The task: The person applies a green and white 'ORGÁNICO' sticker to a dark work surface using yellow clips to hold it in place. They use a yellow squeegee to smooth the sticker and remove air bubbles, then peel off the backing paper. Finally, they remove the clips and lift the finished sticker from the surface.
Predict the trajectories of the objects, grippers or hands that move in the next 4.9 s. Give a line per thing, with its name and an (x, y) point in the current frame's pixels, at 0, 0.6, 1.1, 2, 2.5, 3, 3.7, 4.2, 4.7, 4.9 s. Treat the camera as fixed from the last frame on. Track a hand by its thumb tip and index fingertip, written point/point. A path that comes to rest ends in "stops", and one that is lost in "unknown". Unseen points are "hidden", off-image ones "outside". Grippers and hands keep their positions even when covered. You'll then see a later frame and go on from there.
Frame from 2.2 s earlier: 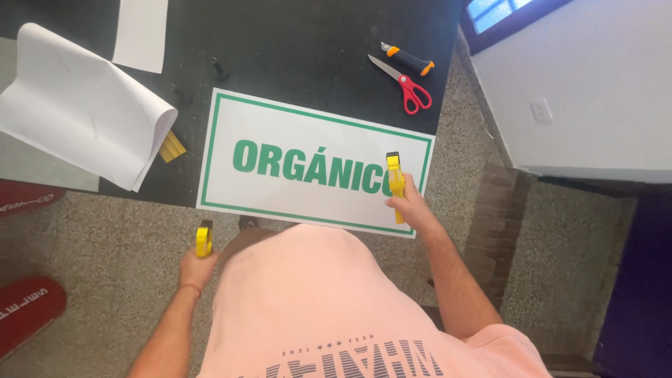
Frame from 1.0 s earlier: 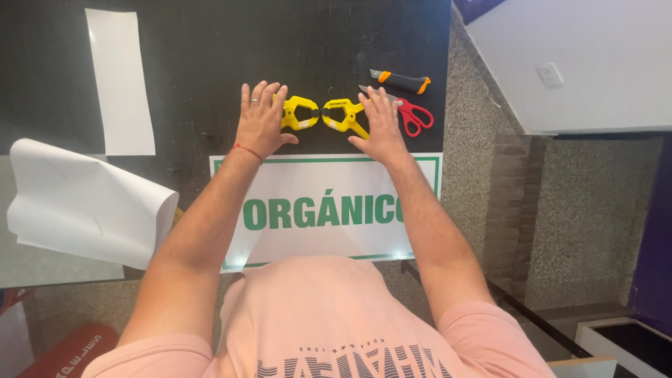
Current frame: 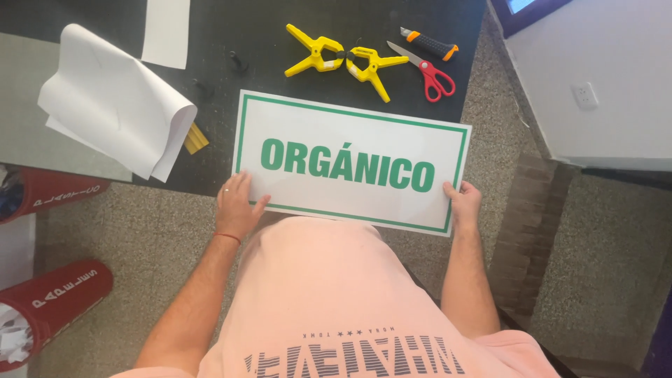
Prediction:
ORGÁNICO metal sign: (350, 163) (366, 180) (348, 209) (267, 220) (69, 172) outside outside outside outside outside
folded white backing paper: (118, 103) (114, 90) outside stops
left hand: (270, 196)/(250, 176) (157, 124)/(156, 110) (255, 147)/(256, 122) (144, 195)/(148, 193) outside outside outside outside outside outside
right hand: (443, 182)/(449, 180) (482, 193)/(470, 209) (479, 254)/(469, 257) (401, 246)/(395, 249) (214, 184)/(222, 186) (119, 139)/(138, 136) (113, 120)/(135, 119) (118, 119)/(137, 118) outside outside

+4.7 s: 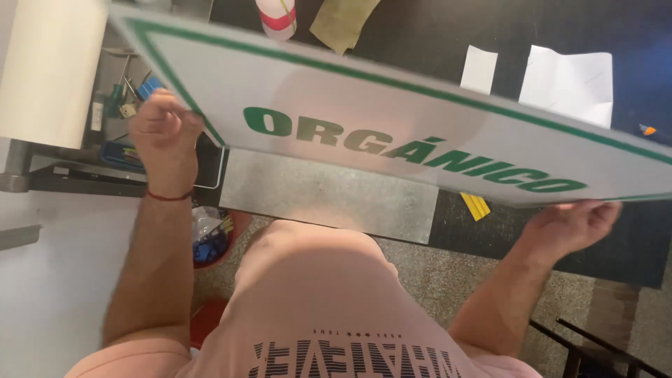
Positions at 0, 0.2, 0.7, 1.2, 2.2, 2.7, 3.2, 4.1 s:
ORGÁNICO metal sign: (388, 136) (359, 205) (390, 145) (369, 166) (340, 171) (337, 171) stops
left hand: (198, 115)/(187, 116) (119, 115)/(133, 113) (178, 113)/(192, 69) (275, 151)/(242, 137) (258, 157)/(224, 145) (263, 159)/(231, 139) (263, 161)/(233, 142) (257, 175)/(225, 158)
right hand: (601, 192)/(599, 181) (610, 205)/(636, 204) (597, 215)/(592, 180) (481, 208)/(492, 183) (420, 193)/(440, 184) (421, 192)/(442, 186) (420, 192)/(442, 190) (404, 249)/(441, 218)

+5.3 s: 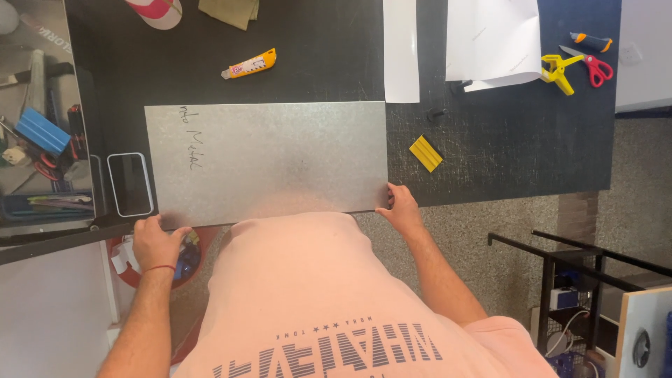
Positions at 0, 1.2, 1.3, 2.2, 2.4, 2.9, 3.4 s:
left hand: (188, 230)/(159, 219) (345, 121)/(344, 106) (343, 120)/(344, 104) (264, 143)/(239, 111) (225, 154)/(176, 131) (220, 157)/(166, 139) (215, 149)/(164, 139)
right hand: (376, 211)/(390, 186) (375, 207)/(377, 197) (375, 208)/(377, 200) (368, 176)/(392, 164) (370, 177)/(390, 166) (378, 170)/(390, 169) (386, 150)/(382, 157)

